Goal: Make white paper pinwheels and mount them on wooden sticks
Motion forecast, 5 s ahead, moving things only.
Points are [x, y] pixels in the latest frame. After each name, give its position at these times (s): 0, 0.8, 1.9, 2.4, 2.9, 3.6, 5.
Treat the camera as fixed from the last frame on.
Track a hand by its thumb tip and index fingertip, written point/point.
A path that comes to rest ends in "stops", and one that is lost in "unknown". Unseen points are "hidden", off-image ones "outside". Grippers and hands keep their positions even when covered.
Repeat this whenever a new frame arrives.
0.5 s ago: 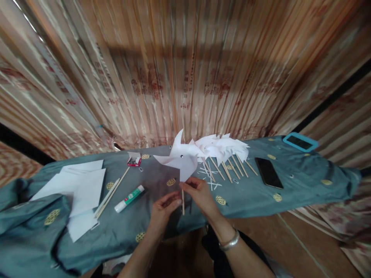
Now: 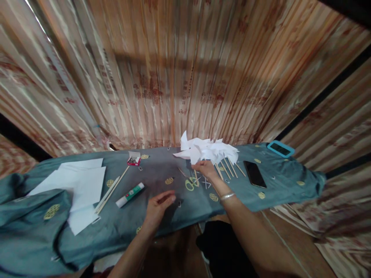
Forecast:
white paper sheet: [89, 187] [89, 187] [89, 187] [87, 190] [92, 181] [150, 159] [136, 196]
green and white glue stick: [130, 195] [130, 195] [130, 195] [130, 195] [130, 195] [114, 187] [107, 193]
left hand: [176, 197]/[174, 193] [163, 204]/[164, 200] unknown
right hand: [191, 165]/[194, 168] [197, 164]/[200, 165] [71, 220]/[78, 222] [96, 202]/[98, 202] [113, 178]/[115, 181] [170, 165]/[169, 160] [143, 190]/[142, 186]

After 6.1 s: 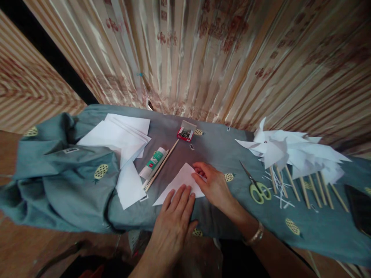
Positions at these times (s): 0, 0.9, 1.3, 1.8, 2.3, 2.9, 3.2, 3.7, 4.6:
white paper sheet: [181, 184] [182, 183] [186, 181] [187, 183] [188, 182] [203, 193] [217, 191] [203, 180] [206, 212]
left hand: [195, 216]/[196, 195] [196, 217]/[196, 196] [195, 217]/[196, 196] [196, 219]/[196, 196] [198, 222]/[197, 197] [196, 236]/[198, 210] [190, 237]/[194, 211] [200, 210]/[191, 187] [198, 199]/[193, 191]
right hand: [195, 173]/[192, 167] [195, 181]/[197, 162] [207, 189]/[210, 168] [220, 190]/[215, 172] [209, 188]/[207, 177] [224, 196]/[223, 187] [238, 193]/[239, 184] [230, 201]/[227, 189] [228, 226]/[216, 230]

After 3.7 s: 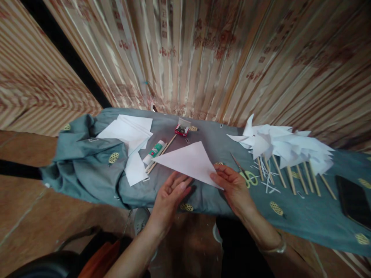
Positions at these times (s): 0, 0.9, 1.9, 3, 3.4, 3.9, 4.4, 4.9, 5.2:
white paper sheet: [191, 161] [193, 185] [188, 175] [188, 177] [194, 188] [188, 201] [182, 206] [184, 207] [184, 210]
green-handled scissors: [245, 175] [245, 175] [245, 175] [245, 175] [244, 173] [230, 174] [210, 199] [210, 200] [209, 203]
left hand: [186, 180]/[184, 169] [185, 173]/[185, 171] [172, 162]/[172, 160] [180, 164]/[176, 163] [190, 169]/[185, 166] [189, 177]/[185, 169] [186, 179]/[183, 175] [187, 177]/[184, 175] [191, 181]/[186, 178]
right hand: [210, 174]/[211, 169] [210, 196]/[200, 198] [196, 188]/[196, 181] [196, 190]/[196, 183] [247, 172]/[245, 169] [231, 178]/[227, 169] [209, 213]/[193, 197] [206, 212]/[192, 200] [200, 210]/[190, 197]

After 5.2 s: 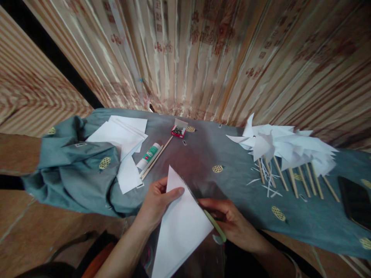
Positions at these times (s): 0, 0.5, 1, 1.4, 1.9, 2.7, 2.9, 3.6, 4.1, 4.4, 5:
white paper sheet: [180, 224] [182, 226] [186, 226] [190, 226] [200, 225] [195, 194] [195, 192] [151, 160] [153, 160] [157, 159] [157, 159]
green-handled scissors: [208, 215] [209, 217] [211, 215] [215, 215] [223, 213] [228, 191] [223, 186] [201, 204] [199, 210] stops
left hand: [187, 190]/[183, 186] [189, 191]/[186, 188] [193, 193]/[189, 190] [199, 194]/[194, 191] [209, 194]/[203, 191] [193, 170]/[185, 167] [192, 172]/[184, 169] [169, 163]/[163, 157] [173, 164]/[167, 157] [178, 164]/[170, 157] [178, 164]/[170, 155]
right hand: [198, 223]/[187, 208] [200, 222]/[189, 207] [201, 220]/[190, 207] [205, 219]/[194, 208] [211, 215]/[200, 204] [217, 197]/[210, 181] [207, 191]/[206, 177] [192, 212]/[185, 194] [191, 221]/[183, 207] stops

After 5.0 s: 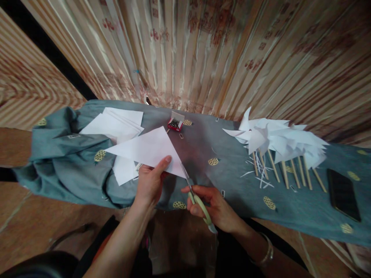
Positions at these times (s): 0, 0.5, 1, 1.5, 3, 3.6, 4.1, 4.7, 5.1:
white paper sheet: [152, 151] [152, 150] [152, 150] [154, 150] [162, 154] [167, 155] [171, 156] [177, 158] [182, 160]
green-handled scissors: [195, 198] [195, 197] [196, 197] [196, 197] [198, 194] [200, 194] [202, 194] [205, 193] [207, 192]
left hand: [173, 156]/[165, 147] [172, 155]/[164, 147] [174, 155]/[166, 148] [174, 156]/[168, 149] [180, 160]/[175, 158] [184, 162]/[180, 160] [188, 164]/[184, 161] [195, 167]/[189, 163] [198, 170]/[193, 166]
right hand: [186, 208]/[181, 197] [188, 207]/[181, 196] [187, 207]/[181, 195] [188, 207]/[181, 196] [187, 203]/[185, 192] [189, 201]/[188, 182] [191, 198]/[192, 175] [195, 196]/[196, 174] [196, 196]/[199, 172]

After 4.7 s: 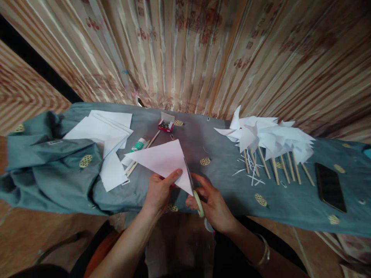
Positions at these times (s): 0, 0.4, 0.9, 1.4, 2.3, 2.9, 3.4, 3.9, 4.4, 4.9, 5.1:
white paper sheet: [165, 161] [171, 163] [174, 165] [175, 164] [181, 166] [181, 165] [165, 163] [154, 165] [166, 172] [184, 187] [184, 187]
green-handled scissors: [195, 195] [198, 194] [200, 193] [201, 193] [207, 191] [213, 178] [224, 168] [237, 183] [234, 172] [242, 177] [242, 177]
left hand: [183, 170]/[179, 166] [187, 172]/[183, 169] [193, 174]/[187, 174] [195, 174]/[190, 172] [199, 176]/[194, 172] [199, 172]/[193, 168] [182, 173]/[177, 166] [173, 176]/[168, 171] [183, 185]/[180, 177] [197, 204]/[195, 195] [197, 206]/[195, 195]
right hand: [185, 199]/[187, 176] [186, 199]/[190, 174] [190, 196]/[192, 171] [192, 195]/[194, 171] [197, 191]/[198, 171] [206, 178]/[209, 167] [221, 172]/[224, 163] [229, 183]/[233, 192] [238, 169]/[236, 166] [205, 166]/[197, 163] [204, 165]/[196, 164]

